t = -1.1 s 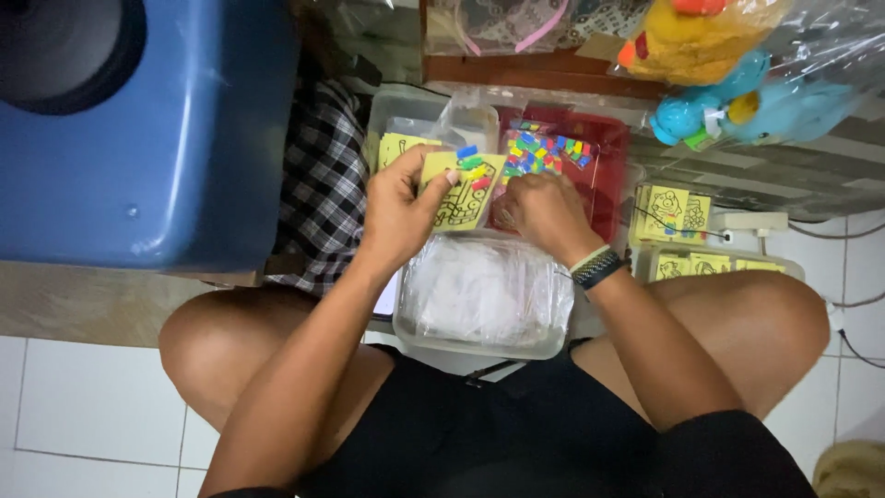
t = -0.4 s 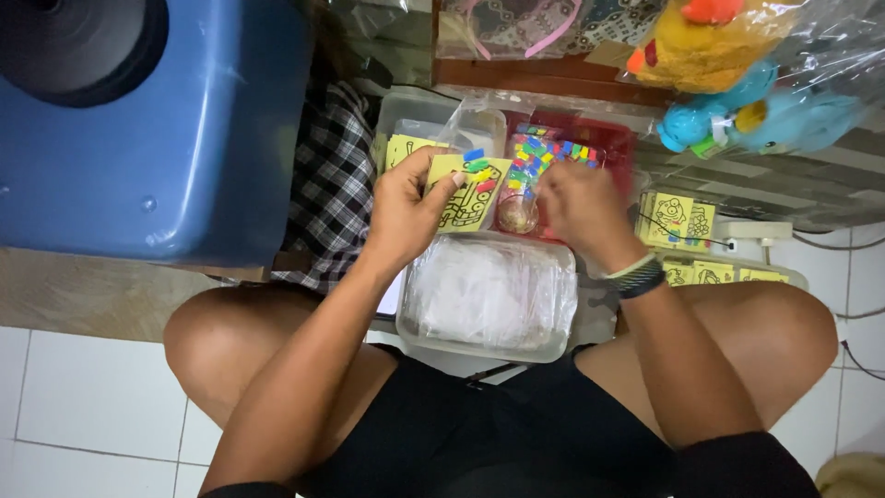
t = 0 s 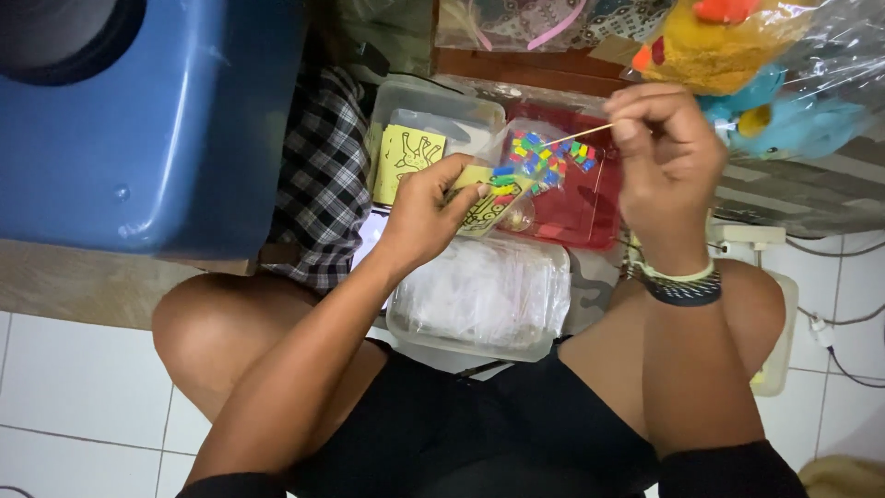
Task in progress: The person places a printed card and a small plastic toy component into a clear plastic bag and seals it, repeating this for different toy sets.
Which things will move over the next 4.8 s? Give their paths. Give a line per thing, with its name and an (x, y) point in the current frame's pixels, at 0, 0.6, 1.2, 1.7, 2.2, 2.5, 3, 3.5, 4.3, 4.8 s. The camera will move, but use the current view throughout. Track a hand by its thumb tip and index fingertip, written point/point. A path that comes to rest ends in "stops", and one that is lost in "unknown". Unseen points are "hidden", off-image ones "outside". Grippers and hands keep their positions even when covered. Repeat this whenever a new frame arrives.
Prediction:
yellow robot card in clear bag with colored pieces: (487, 198) (490, 205) (473, 211) (478, 193) (492, 197) (476, 185) (473, 187) (484, 178) (796, 196) (784, 375)
thin wooden stick: (577, 134) (504, 173) hidden hidden hidden hidden hidden hidden hidden hidden
left hand: (479, 194)/(484, 176) (481, 197)/(489, 178) (470, 175)/(491, 167) (460, 158)/(480, 161) (484, 183)/(486, 151) (463, 164)/(472, 129) (454, 162)/(454, 161) (453, 166)/(452, 164) (476, 232)/(483, 224) (441, 270)/(450, 244)
right hand: (613, 120)/(617, 119) (521, 163)/(511, 146) (501, 187)/(496, 185) (520, 169)/(543, 116) (535, 135)/(529, 151) (519, 156)/(551, 89) (516, 158)/(517, 154) (516, 161)/(528, 138) (707, 171)/(733, 159) (782, 387)/(792, 388)

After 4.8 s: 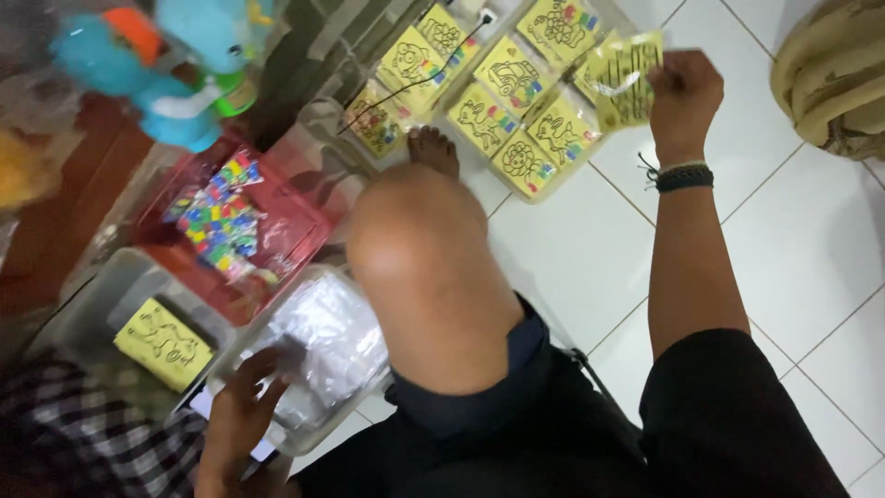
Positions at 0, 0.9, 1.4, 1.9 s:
left hand: (285, 384)/(276, 355) (290, 392)/(270, 372) (318, 364)/(295, 345) (306, 363)/(307, 362)
right hand: (654, 73)/(658, 65) (590, 128)/(601, 112) (554, 153)/(565, 128) (306, 79)/(268, 54)

